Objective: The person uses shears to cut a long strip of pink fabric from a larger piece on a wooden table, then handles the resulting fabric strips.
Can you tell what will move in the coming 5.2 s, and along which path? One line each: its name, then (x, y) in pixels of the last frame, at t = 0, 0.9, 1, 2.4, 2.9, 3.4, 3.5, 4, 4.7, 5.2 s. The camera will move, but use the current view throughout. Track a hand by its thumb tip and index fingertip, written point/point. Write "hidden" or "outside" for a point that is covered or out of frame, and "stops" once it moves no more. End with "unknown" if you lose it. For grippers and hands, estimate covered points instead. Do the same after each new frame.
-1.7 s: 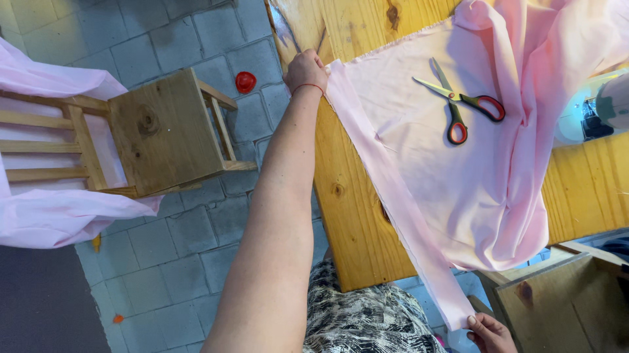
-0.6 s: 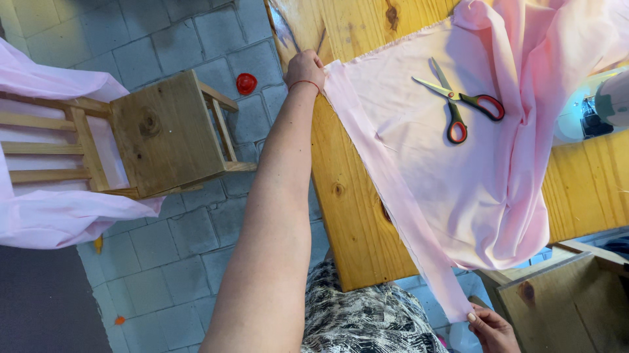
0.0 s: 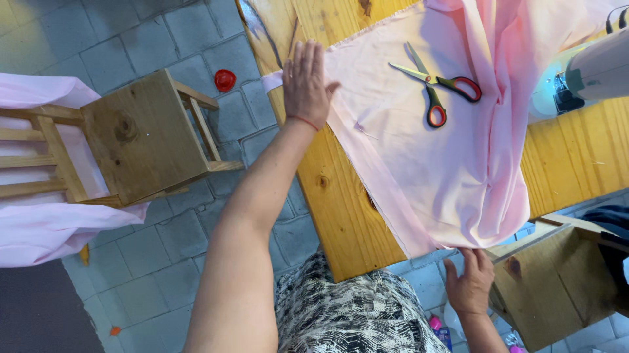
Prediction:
red and black shears: (431, 80) (431, 80) (430, 82) (397, 183) (397, 163) (393, 158) (392, 159) (383, 155) (377, 149) (374, 145)
left hand: (340, 82)/(318, 44) (365, 138)/(330, 91) (367, 142)/(333, 96) (376, 170)/(353, 123) (378, 187)/(373, 142) (378, 186)/(369, 142) (378, 186)/(369, 142) (379, 180)/(365, 148) (371, 176)/(371, 160) (370, 173)/(371, 159)
right hand: (447, 259)/(461, 249) (446, 128)/(446, 113) (450, 111)/(456, 96) (422, 205)/(400, 202) (405, 180)/(404, 188) (399, 172)/(403, 184) (398, 172)/(402, 185) (384, 178)/(395, 182) (376, 172)/(388, 177) (372, 167)/(383, 173)

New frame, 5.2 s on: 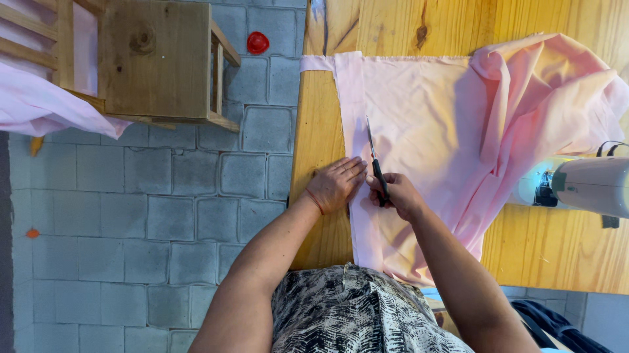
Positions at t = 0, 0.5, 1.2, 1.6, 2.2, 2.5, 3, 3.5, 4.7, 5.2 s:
red and black shears: (375, 161) (374, 155) (372, 146) (371, 136) (370, 129) (370, 126) (370, 124) (370, 118) (369, 103) (369, 93)
left hand: (361, 184)/(368, 172) (360, 182)/(368, 171) (359, 184)/(365, 174) (359, 185)/(362, 177) (353, 132)/(353, 105) (356, 127)/(349, 86) stops
right hand: (365, 179)/(373, 189) (362, 174)/(370, 184) (360, 163)/(366, 174) (359, 151)/(365, 163) (359, 144)/(367, 158) (357, 140)/(366, 155) (358, 138)/(367, 153) (359, 131)/(368, 148) (357, 114)/(364, 133) (356, 103)/(364, 123)

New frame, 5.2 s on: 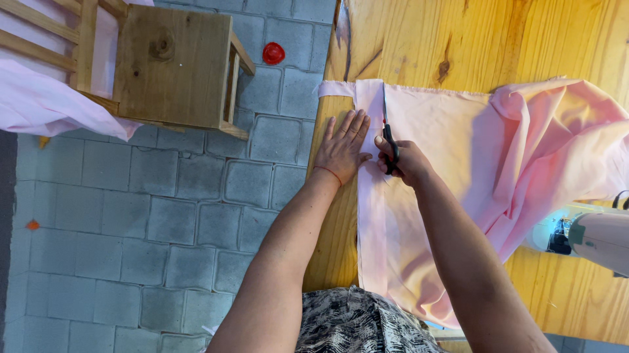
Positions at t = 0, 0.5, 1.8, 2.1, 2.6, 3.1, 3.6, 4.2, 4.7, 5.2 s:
red and black shears: (387, 126) (386, 117) (363, 164) (362, 164) (363, 154) (361, 146) (360, 140) (359, 134) (358, 128) (357, 122)
left hand: (371, 158)/(369, 118) (370, 158)/(369, 118) (349, 132)/(353, 103) stops
right hand: (374, 135)/(379, 154) (374, 127)/(380, 145) (356, 177)/(358, 194) (354, 176)/(358, 192) (355, 166)/(359, 184) (355, 157)/(358, 176) (354, 150)/(358, 170) (353, 144)/(357, 164) (351, 138)/(356, 158) (350, 131)/(356, 151)

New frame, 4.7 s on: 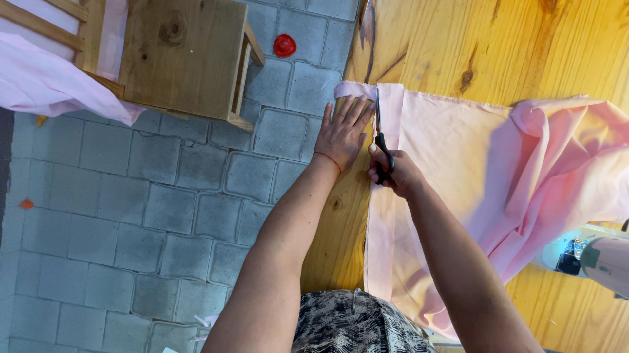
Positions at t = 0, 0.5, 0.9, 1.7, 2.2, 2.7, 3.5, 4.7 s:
red and black shears: (379, 134) (378, 128) (437, 128) (519, 282) (549, 338) outside stops
large pink fabric piece: (502, 194) (502, 194) (502, 194) (502, 194) (502, 194) (502, 194) (497, 208) (513, 155)
long pink fabric strip: (382, 196) (382, 196) (382, 196) (382, 196) (380, 206) (392, 244) (597, 337) (605, 350)
small pink fabric scrap: (355, 89) (355, 89) (351, 93) (362, 272) (363, 260) (357, 245) hidden hidden
left hand: (364, 135)/(373, 104) (363, 136)/(373, 105) (372, 132)/(376, 95) (353, 252)/(360, 256) (364, 261)/(360, 257) (379, 253)/(371, 257) (420, 277)/(418, 271) (470, 159)/(457, 149)
right hand: (368, 143)/(371, 164) (367, 135)/(371, 156) (405, 144)/(406, 155) (489, 275)/(503, 268) (532, 325)/(544, 316) (529, 319)/(549, 311) (528, 319)/(548, 294) (393, 315)/(385, 295)

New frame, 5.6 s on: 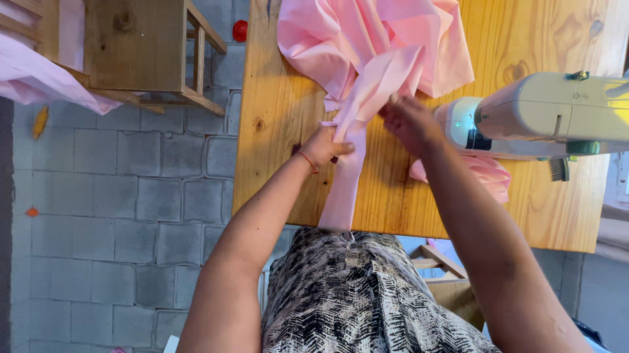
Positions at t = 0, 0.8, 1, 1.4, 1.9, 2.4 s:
left hand: (356, 147)/(351, 145) (279, 91)/(266, 85) (330, 126)/(326, 82) (358, 127)/(357, 126) (352, 125)/(349, 128) (320, 163)/(320, 146)
right hand: (389, 97)/(386, 99) (395, 157)/(393, 148) (388, 161)/(391, 154) (396, 176)/(393, 170) (387, 179)/(403, 148) (401, 136)/(397, 137)

